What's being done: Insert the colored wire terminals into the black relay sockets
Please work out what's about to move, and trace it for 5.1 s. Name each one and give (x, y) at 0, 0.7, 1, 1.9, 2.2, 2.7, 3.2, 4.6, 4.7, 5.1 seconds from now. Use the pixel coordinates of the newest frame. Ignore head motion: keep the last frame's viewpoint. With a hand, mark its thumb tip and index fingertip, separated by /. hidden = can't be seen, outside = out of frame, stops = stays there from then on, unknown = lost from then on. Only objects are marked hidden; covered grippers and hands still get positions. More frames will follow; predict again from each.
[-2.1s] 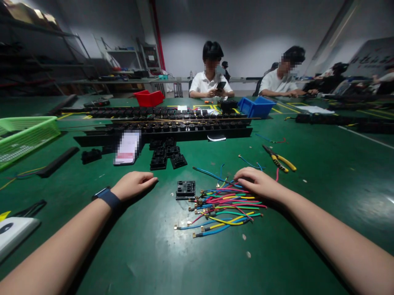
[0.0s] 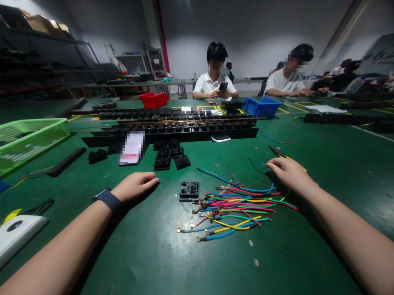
black relay socket: (190, 191) (190, 191) (190, 191) (190, 191) (190, 191) (190, 191) (192, 190) (192, 180) stops
thin blue wire with brass terminal: (259, 170) (260, 173) (252, 164) hidden hidden hidden hidden hidden hidden hidden
thick blue wire with terminal: (231, 184) (231, 184) (231, 184) (228, 184) (232, 186) (239, 191) (239, 191) hidden hidden hidden
right hand: (267, 164)/(267, 168) (267, 161)/(266, 166) (263, 165)/(262, 168) (251, 187)/(249, 189) (258, 188)/(257, 189) (266, 186)/(259, 185) (225, 172)/(217, 172) (224, 187)/(223, 190) (224, 188)/(223, 190) (226, 186)/(227, 189)

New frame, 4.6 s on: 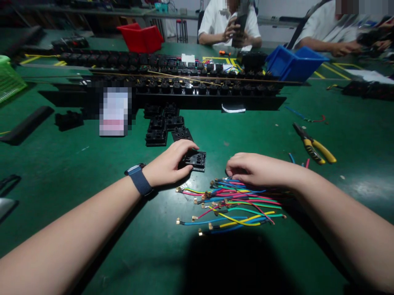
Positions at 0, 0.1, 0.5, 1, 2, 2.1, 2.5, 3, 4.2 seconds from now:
black relay socket: (195, 161) (195, 160) (195, 161) (201, 163) (209, 162) stops
thin blue wire with brass terminal: hidden hidden hidden (231, 154) (224, 154) (222, 157) (221, 158) (221, 161) (217, 164)
left hand: (192, 167)/(199, 150) (193, 166)/(199, 150) (194, 167)/(199, 152) (202, 169)/(204, 156) (206, 167)/(204, 154) (206, 168)/(205, 154) (206, 167)/(205, 154) (206, 167)/(205, 152) (209, 165)/(208, 162)
right hand: (235, 176)/(234, 179) (235, 177)/(234, 180) (238, 175)/(238, 178) (225, 154)/(227, 154) (222, 156)/(223, 155) (222, 159)/(221, 159) (226, 162)/(220, 159) (225, 162)/(220, 161) (226, 170)/(219, 166)

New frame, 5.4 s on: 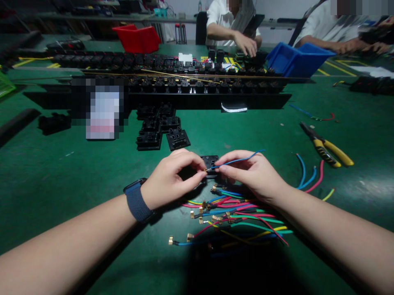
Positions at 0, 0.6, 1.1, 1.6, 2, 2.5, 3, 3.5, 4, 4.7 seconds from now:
thin blue wire with brass terminal: (235, 161) (238, 156) (240, 156) (239, 159) (238, 159) (237, 160) (238, 165) stops
left hand: (204, 174)/(203, 172) (204, 173)/(204, 153) (203, 177)/(207, 157) (204, 178)/(207, 158) (204, 177)/(208, 161) (205, 176)/(208, 162) (206, 177)/(209, 170) (206, 175)/(207, 172) (204, 177)/(205, 176) (205, 179)/(205, 179)

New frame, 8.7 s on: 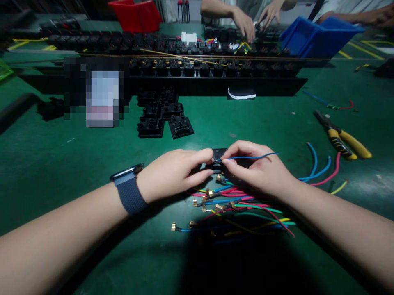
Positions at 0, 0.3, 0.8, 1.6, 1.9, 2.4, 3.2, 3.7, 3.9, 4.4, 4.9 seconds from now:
thin blue wire with brass terminal: (245, 157) (245, 157) (245, 158) (246, 158) (246, 158) (246, 157) (245, 162) (243, 164) (238, 176) (240, 180) (239, 184)
left hand: (211, 174)/(204, 173) (210, 173)/(204, 173) (206, 171)/(206, 171) (203, 168)/(216, 162) (203, 168)/(215, 163) (201, 168)/(214, 162) (214, 171)/(209, 144) (212, 171)/(211, 152) (211, 168)/(213, 149) (213, 173)/(212, 146) (211, 167)/(213, 145)
right hand: (225, 163)/(225, 164) (225, 162)/(224, 164) (225, 163)/(225, 165) (226, 162)/(225, 164) (225, 163)/(225, 164) (225, 163)/(225, 164) (226, 164)/(227, 167) (224, 166)/(219, 153) (220, 171)/(217, 146) (219, 169)/(217, 152) (221, 168)/(217, 154)

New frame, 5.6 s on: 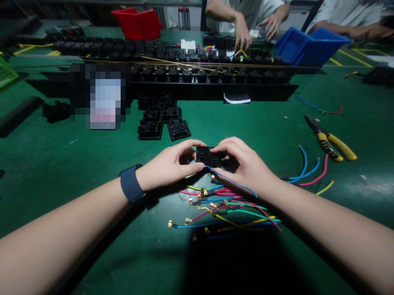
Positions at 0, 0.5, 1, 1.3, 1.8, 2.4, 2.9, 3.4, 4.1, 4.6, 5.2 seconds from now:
thin blue wire with brass terminal: (232, 181) (232, 180) (232, 180) (231, 180) (232, 179) (232, 182) (224, 184) (215, 173) (214, 162) (212, 157) (212, 160)
left hand: (205, 166)/(208, 148) (205, 165)/(207, 149) (204, 165)/(206, 149) (203, 165)/(207, 149) (202, 165)/(206, 149) (210, 164)/(205, 148) (210, 166)/(206, 148) (210, 166)/(205, 148) (207, 162)/(202, 142) (204, 160)/(199, 144) (200, 158)/(205, 156)
right hand: (214, 170)/(211, 155) (213, 170)/(210, 154) (212, 170)/(210, 154) (213, 170)/(210, 154) (211, 170)/(210, 153) (211, 171)/(209, 155) (213, 170)/(209, 155) (214, 169)/(209, 154) (220, 156)/(214, 147) (220, 162)/(217, 162) (218, 161)/(213, 163)

